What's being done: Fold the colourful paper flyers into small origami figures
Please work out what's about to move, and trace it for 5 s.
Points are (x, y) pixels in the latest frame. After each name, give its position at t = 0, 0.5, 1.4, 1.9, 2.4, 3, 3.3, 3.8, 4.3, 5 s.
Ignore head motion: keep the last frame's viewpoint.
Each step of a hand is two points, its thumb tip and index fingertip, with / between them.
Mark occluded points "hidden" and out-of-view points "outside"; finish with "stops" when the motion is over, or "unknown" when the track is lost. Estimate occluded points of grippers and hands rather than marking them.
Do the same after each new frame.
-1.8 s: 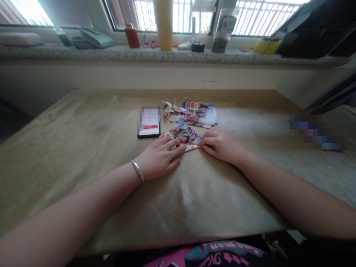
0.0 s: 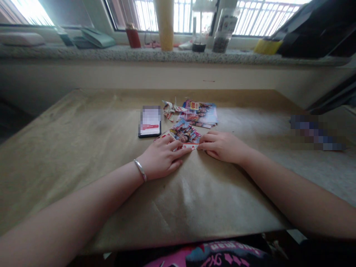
left hand: (184, 161)/(193, 149) (184, 162)/(192, 150) (184, 162)/(193, 149) (184, 162)/(193, 150) (184, 162)/(193, 149) (184, 162)/(195, 148) (184, 161)/(194, 150) (181, 159)/(189, 152) (178, 158)/(187, 154) (172, 155)/(182, 158)
right hand: (204, 149)/(197, 150) (211, 147)/(202, 149) (220, 144)/(210, 147) (219, 144)/(211, 148) (215, 143)/(206, 145) (205, 150)/(191, 151) (203, 149)/(194, 151) (205, 149)/(196, 151) stops

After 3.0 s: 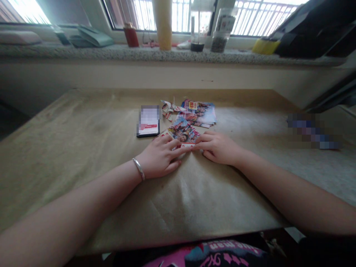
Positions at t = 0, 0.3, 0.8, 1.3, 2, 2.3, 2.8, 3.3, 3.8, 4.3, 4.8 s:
left hand: (182, 162)/(193, 148) (182, 161)/(192, 149) (179, 159)/(187, 152) (176, 158)/(185, 154) (171, 155)/(181, 158) (168, 155)/(178, 160) (165, 154)/(173, 162) (161, 154)/(170, 164) (165, 156)/(179, 157) (165, 155)/(174, 162) (164, 155)/(171, 162)
right hand: (203, 150)/(189, 150) (201, 148)/(192, 151) (203, 149)/(194, 151) (204, 149)/(194, 151) (205, 149)/(195, 152) (205, 149)/(195, 152) (204, 149)/(194, 152) (205, 150)/(195, 153) (199, 153)/(189, 154) (206, 148)/(197, 151) (214, 143)/(210, 148)

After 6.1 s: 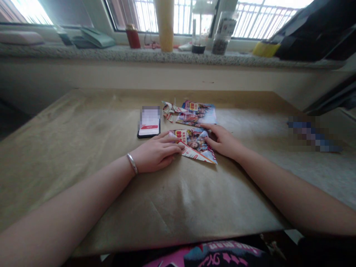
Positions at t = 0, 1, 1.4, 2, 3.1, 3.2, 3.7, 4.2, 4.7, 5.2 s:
colourful flyer folded into a point: (193, 143) (188, 147) (188, 147) (194, 145) (200, 143) stops
left hand: (172, 157)/(184, 153) (177, 159)/(186, 149) (176, 154)/(184, 148) (179, 157)/(184, 153) (179, 160)/(189, 153) (179, 161)/(188, 152) (179, 161)/(188, 151) (178, 162)/(187, 152) (177, 160)/(184, 153) (176, 157)/(184, 153)
right hand: (206, 139)/(199, 126) (205, 152)/(197, 142) (208, 153)/(198, 148) (211, 154)/(205, 157) (205, 143)/(211, 146) (206, 143)/(211, 145) (206, 141)/(202, 137) (191, 146)/(194, 146) stops

